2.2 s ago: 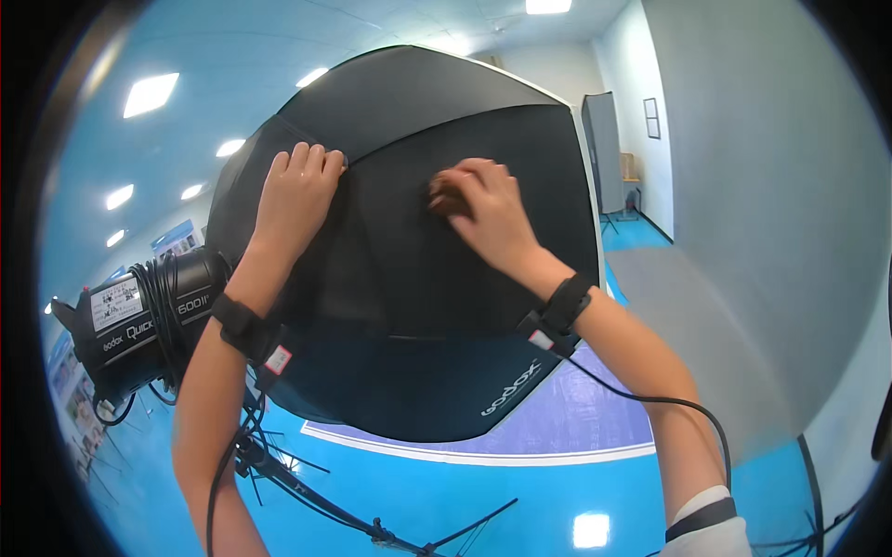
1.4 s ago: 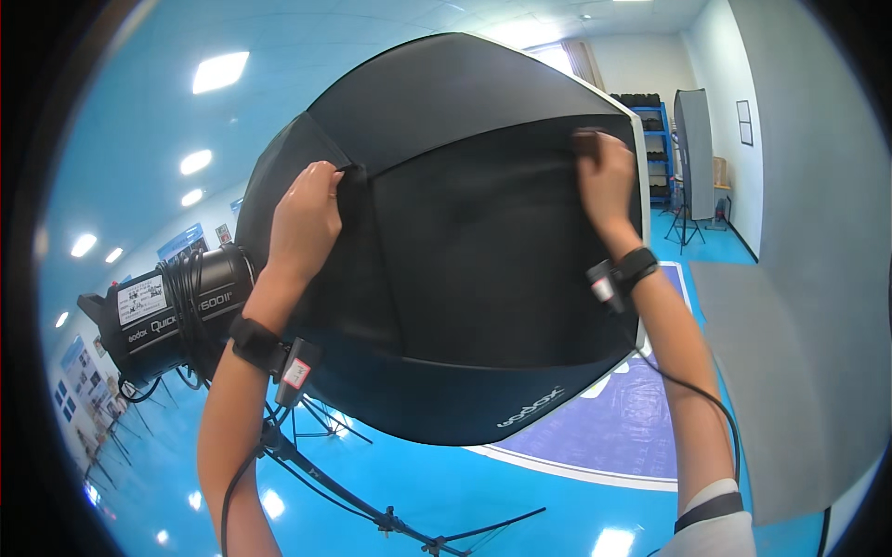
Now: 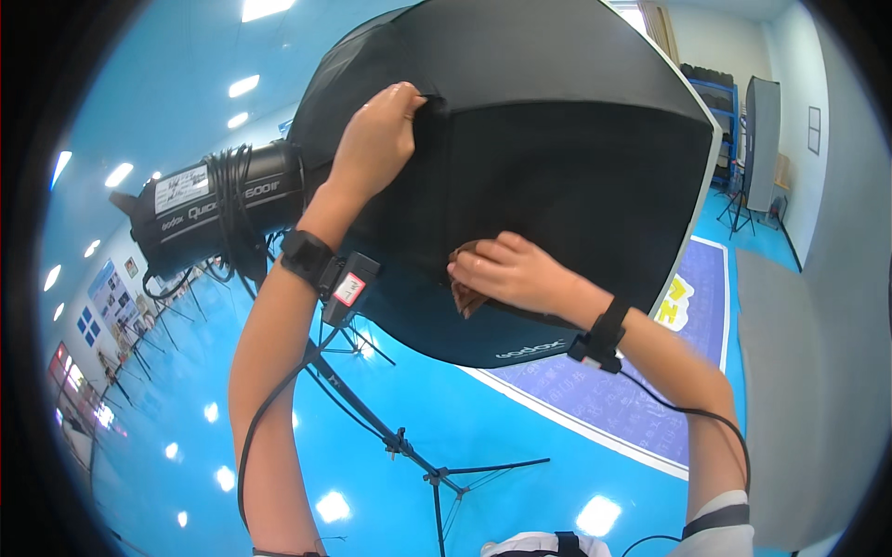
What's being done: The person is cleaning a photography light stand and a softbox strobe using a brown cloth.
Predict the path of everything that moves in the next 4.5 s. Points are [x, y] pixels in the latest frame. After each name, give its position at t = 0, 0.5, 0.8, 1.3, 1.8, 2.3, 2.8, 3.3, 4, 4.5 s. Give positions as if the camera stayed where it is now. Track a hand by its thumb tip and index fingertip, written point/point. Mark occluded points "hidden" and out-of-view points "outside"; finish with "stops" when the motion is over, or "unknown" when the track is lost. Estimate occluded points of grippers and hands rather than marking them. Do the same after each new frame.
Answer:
brown cloth: [467, 281] [456, 292] [448, 302] [493, 334] [511, 336] [535, 296] [557, 322] [493, 147] [394, 246] [431, 325]
black octagonal Godox softbox: [502, 174] [510, 176] [518, 181] [508, 194] [504, 196] [497, 190] [495, 182] [478, 177] stops
black power cable: [234, 216] [234, 216] [234, 216] [234, 216] [234, 216] [234, 216] [234, 216] [234, 216] [234, 216] [250, 353]
left hand: [414, 99]/[410, 101] [425, 127]/[422, 128] [425, 125]/[419, 128] [418, 139]/[413, 145] [402, 133]/[401, 135] [429, 189]/[423, 182] [444, 223]/[455, 182] [325, 344]/[309, 331] [347, 388]/[340, 385] [368, 431]/[368, 433]
right hand: [485, 271]/[458, 255] [473, 279]/[460, 271] [464, 301]/[451, 289] [510, 339]/[490, 327] [530, 342]/[510, 332] [547, 303]/[530, 285] [579, 327]/[554, 309] [521, 151]/[470, 113] [415, 246]/[387, 225] [449, 316]/[423, 309]

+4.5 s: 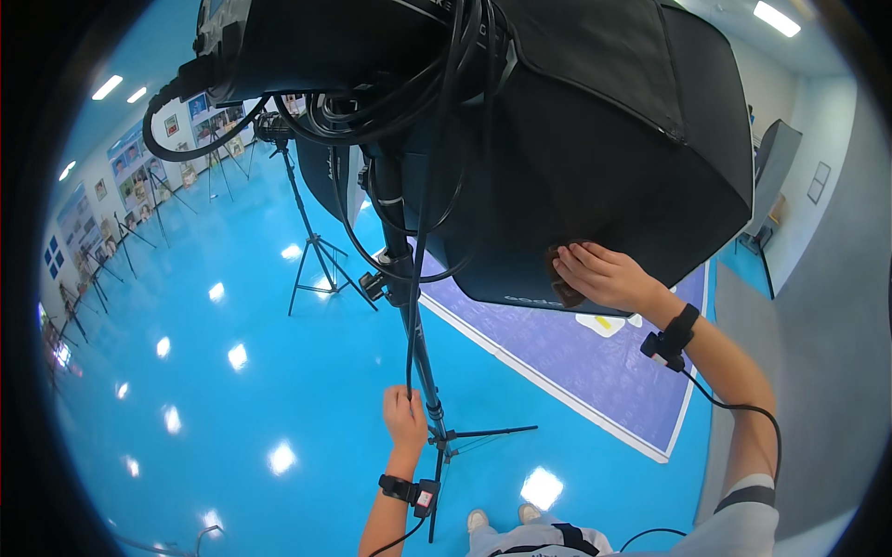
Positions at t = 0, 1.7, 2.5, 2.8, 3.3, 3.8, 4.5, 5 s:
brown cloth: [563, 276] [526, 41] [619, 130] [701, 153] [723, 162] [702, 145] [631, 51] [709, 86]
black power cable: [417, 278] [462, 318] [433, 309] [388, 306] [425, 333] [438, 323] [409, 325] [426, 335]
left hand: [418, 393]/[414, 395] [429, 403]/[430, 409] [374, 417]/[378, 421] [354, 422]/[356, 423] [378, 437]/[378, 440] [385, 443]/[375, 443] [383, 439]/[381, 440] [385, 458]/[383, 458]
right hand: [581, 269]/[563, 256] [556, 41]/[553, 11] [631, 138]/[640, 109] [702, 163]/[713, 143] [720, 166]/[725, 157] [703, 154]/[712, 132] [643, 69]/[642, 35] [705, 79]/[701, 76]

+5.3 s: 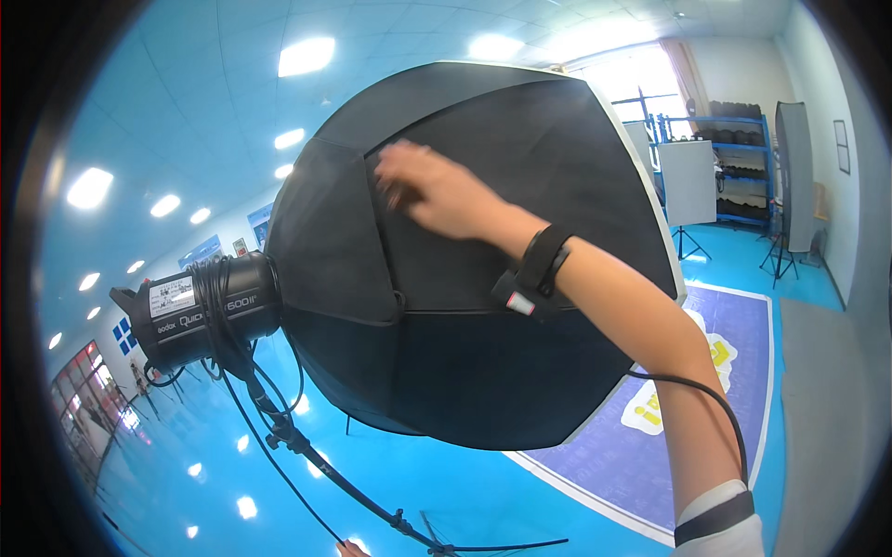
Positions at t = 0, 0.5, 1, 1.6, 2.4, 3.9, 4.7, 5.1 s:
brown cloth: [396, 188] [564, 124] [574, 236] [521, 390] [600, 426] [481, 312] [424, 275] [502, 212]
black octagonal Godox softbox: [471, 253] [471, 253] [458, 272] [459, 265] [459, 268] [445, 257] [432, 258] [427, 259]
black power cable: [268, 457] [281, 464] [309, 459] [309, 455] [273, 456] [278, 451] stops
left hand: [352, 543]/[353, 544] [345, 552]/[351, 555] [352, 541]/[357, 543] [339, 535]/[346, 539] [344, 532]/[328, 533] [450, 358]/[452, 352] [425, 358]/[427, 351] [421, 360]/[424, 354]
right hand: [422, 189]/[401, 162] [566, 131]/[560, 104] [573, 237]/[570, 207] [522, 395]/[530, 369] [606, 429]/[600, 416] [489, 308]/[461, 291] [442, 277]/[421, 261] [508, 221]/[505, 190]

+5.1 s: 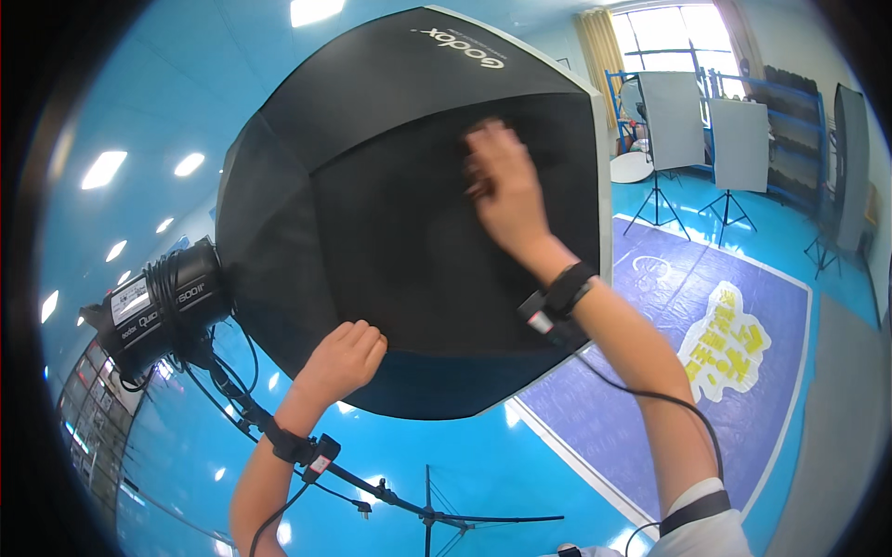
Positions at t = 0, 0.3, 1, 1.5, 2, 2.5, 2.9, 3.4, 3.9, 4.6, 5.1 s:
brown cloth: [479, 167] [464, 220] [500, 325] [531, 417] [593, 446] [631, 456] [588, 430] [586, 385] [588, 262] [608, 257] [569, 231]
black octagonal Godox softbox: [415, 216] [412, 217] [401, 230] [413, 238] [413, 238] [413, 238] [413, 238] [413, 238] [401, 245] [416, 261] [422, 259]
left hand: [377, 350]/[379, 345] [375, 347]/[378, 343] [375, 347]/[379, 342] [498, 423]/[497, 399] [592, 448]/[591, 437] [630, 460]/[637, 453] [590, 425]/[588, 418] [583, 384]/[577, 375] [549, 300]/[544, 291] [549, 300]/[552, 288] [549, 292]/[551, 282]
right hand: [491, 179]/[482, 139] [483, 227]/[457, 202] [508, 339]/[493, 318] [540, 405]/[540, 390] [650, 430]/[626, 426] [659, 424]/[640, 415] [598, 410]/[592, 414] [585, 380]/[586, 376] [587, 258]/[585, 248] [571, 274]/[561, 270] [572, 249]/[560, 240]

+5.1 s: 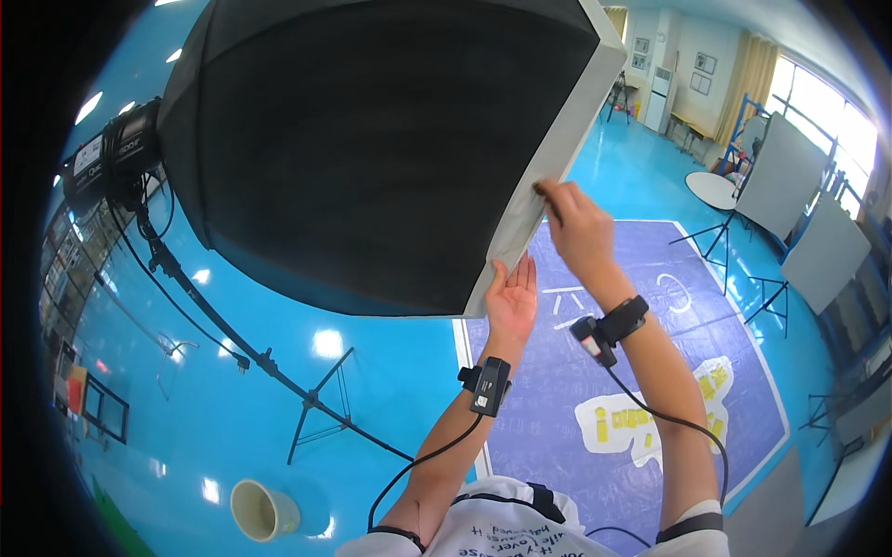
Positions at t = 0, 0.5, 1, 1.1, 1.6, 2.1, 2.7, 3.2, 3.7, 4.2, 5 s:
brown cloth: [549, 201] [493, 262] [531, 260] [493, 256] [565, 219] [586, 109] [623, 173] [569, 260] [531, 329] [481, 408] [180, 220]
black octagonal Godox softbox: [379, 153] [372, 157] [380, 153] [375, 148] [372, 139] [377, 113] [372, 117] [379, 116] [385, 112] [386, 100] [386, 100]
left hand: [493, 259]/[506, 248] [486, 273]/[507, 256] [480, 282]/[506, 263] [480, 285]/[504, 266] [480, 293]/[490, 279] [476, 302]/[486, 289] [450, 323]/[464, 314] [406, 385]/[415, 375] [363, 426]/[369, 416] [216, 397]/[224, 385] [176, 215]/[175, 202]
right hand: [541, 225]/[528, 206] [512, 266]/[503, 254] [498, 284]/[492, 272] [507, 271]/[501, 256] [554, 185]/[548, 178] [594, 111]/[595, 107] [594, 96]/[592, 108] [555, 213]/[558, 215] [529, 286]/[532, 282] [466, 369]/[486, 361] [189, 229]/[180, 221]

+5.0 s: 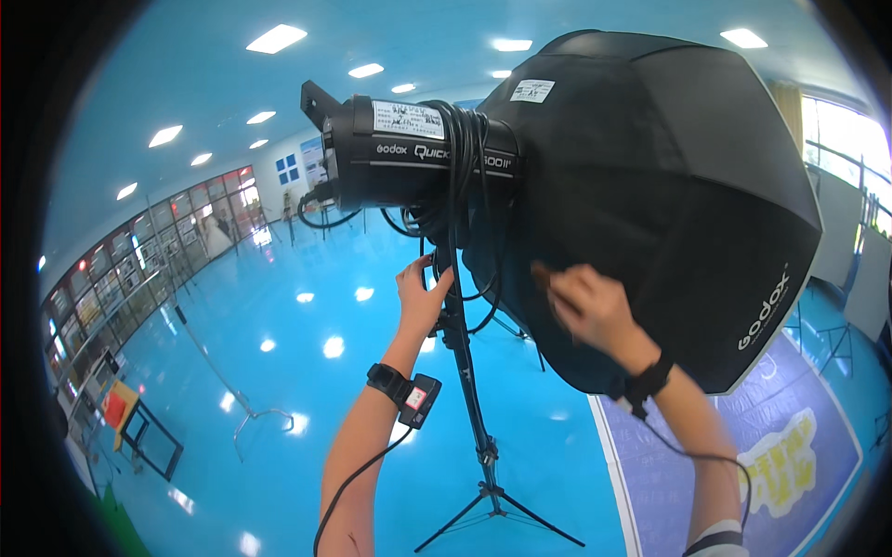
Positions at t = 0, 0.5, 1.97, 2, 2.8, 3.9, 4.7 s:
brown cloth: [546, 283] [516, 180] [503, 214] [505, 216] [512, 165] [542, 196] [510, 231]
right hand: [556, 295]/[557, 284] [505, 159]/[510, 156] [501, 161]/[495, 143] [505, 159]/[500, 142] [517, 187]/[517, 165] [543, 153]/[545, 146] [514, 224]/[511, 214]

